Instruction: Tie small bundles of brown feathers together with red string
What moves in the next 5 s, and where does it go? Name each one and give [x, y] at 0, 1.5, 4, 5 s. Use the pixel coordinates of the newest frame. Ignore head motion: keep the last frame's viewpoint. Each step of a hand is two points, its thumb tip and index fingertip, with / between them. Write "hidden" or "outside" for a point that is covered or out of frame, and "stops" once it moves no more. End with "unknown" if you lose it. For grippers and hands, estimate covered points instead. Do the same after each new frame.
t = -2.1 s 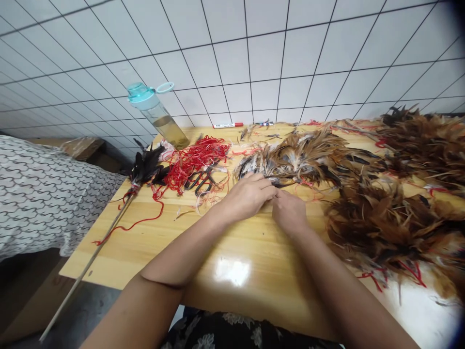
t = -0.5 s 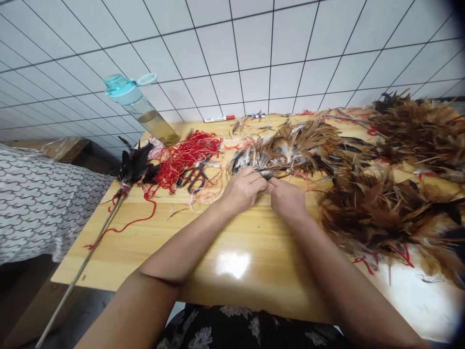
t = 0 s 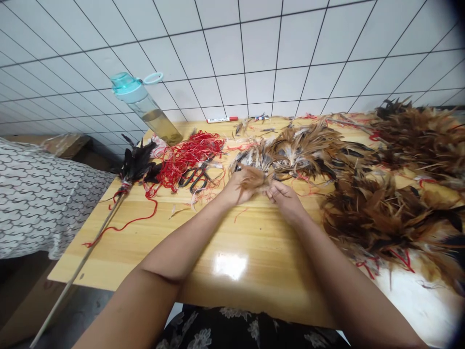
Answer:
brown feather bundle with red string: [256, 179] [272, 168] [274, 166] [273, 164]
right hand: [268, 185]/[268, 197] [269, 186]/[270, 186] [272, 182]/[278, 194] [277, 177]/[280, 189]

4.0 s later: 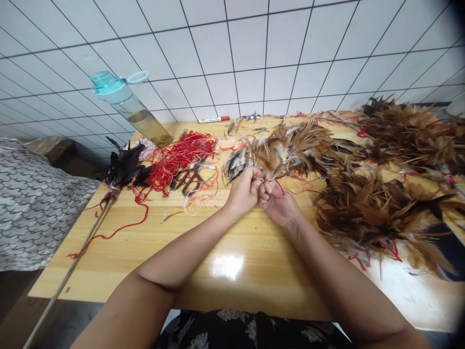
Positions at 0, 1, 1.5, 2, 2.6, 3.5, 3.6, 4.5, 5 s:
left hand: [257, 181]/[262, 179] [271, 187]/[268, 190] [269, 191]/[271, 193] [266, 191]/[271, 192] [267, 192]/[267, 193] [267, 186]/[272, 184] [264, 184]/[270, 179] [275, 183]/[270, 181] [272, 187]/[269, 185]
right hand: [265, 180]/[272, 192] [270, 175]/[274, 187] [268, 178]/[273, 190] [267, 179]/[272, 189] [276, 182]/[273, 187] [269, 181]/[269, 191] [272, 177]/[272, 189] [274, 179]/[273, 189] [276, 181]/[272, 187]

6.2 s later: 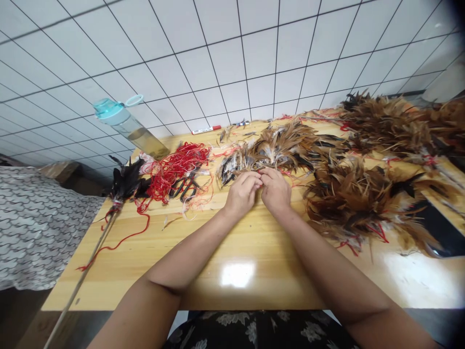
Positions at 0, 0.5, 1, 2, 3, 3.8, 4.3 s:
right hand: [265, 181]/[255, 180] [262, 181]/[255, 179] [264, 183]/[256, 183] [255, 182]/[260, 183] [258, 182]/[254, 184] stops

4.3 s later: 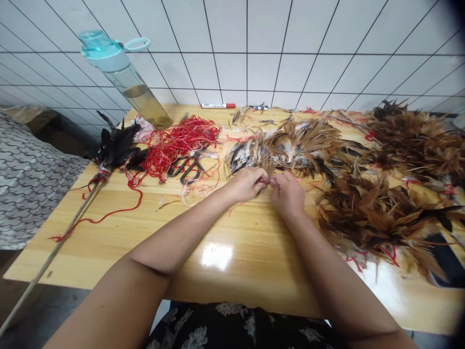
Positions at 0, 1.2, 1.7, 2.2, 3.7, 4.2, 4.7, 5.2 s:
left hand: [263, 184]/[266, 185] [263, 179]/[265, 176] [263, 181]/[267, 180] [263, 184]/[265, 182] [260, 179]/[265, 182] [261, 178]/[264, 178] [252, 173]/[256, 176] [255, 176]/[258, 178]

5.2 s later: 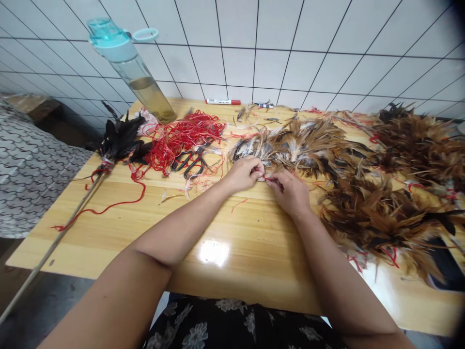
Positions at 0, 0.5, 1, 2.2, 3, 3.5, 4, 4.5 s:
brown feather bundle with red string: [267, 168] [270, 169] [272, 170] [278, 170] [280, 156] [278, 157] [277, 158] [276, 160]
left hand: [259, 173]/[262, 175] [271, 177]/[265, 176] [274, 174]/[263, 174] [266, 178]/[264, 178] [281, 178]/[276, 175] [278, 174]/[270, 175] [276, 176]/[267, 175] [277, 180]/[273, 173]
right hand: [270, 182]/[268, 180] [275, 180]/[271, 181] [279, 181]/[274, 185] [288, 175]/[283, 175] [280, 177]/[274, 181] [272, 180]/[269, 179] [272, 181]/[269, 188] [273, 182]/[269, 186]

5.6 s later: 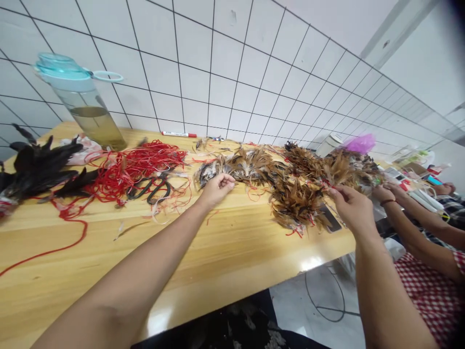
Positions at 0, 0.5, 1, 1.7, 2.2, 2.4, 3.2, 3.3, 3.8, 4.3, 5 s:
brown feather bundle with red string: [337, 174] [309, 199] [305, 200] hidden hidden hidden hidden hidden hidden hidden hidden
small bunch of grey-brown feathers: hidden hidden hidden [236, 182] [232, 181] [232, 180] [236, 178] [243, 175] stops
left hand: [237, 185]/[234, 182] [237, 189]/[236, 186] [236, 189]/[235, 186] [219, 175]/[220, 172] [222, 177]/[226, 179] [226, 169]/[223, 170] [228, 172]/[226, 169] [219, 171]/[218, 169] [203, 182]/[211, 181] [207, 168]/[205, 169] unknown
right hand: [330, 190]/[330, 192] [314, 212]/[312, 212] [326, 210]/[326, 212] [248, 182]/[245, 183] [244, 185]/[241, 180] [242, 185]/[240, 180] [237, 186]/[235, 191] stops

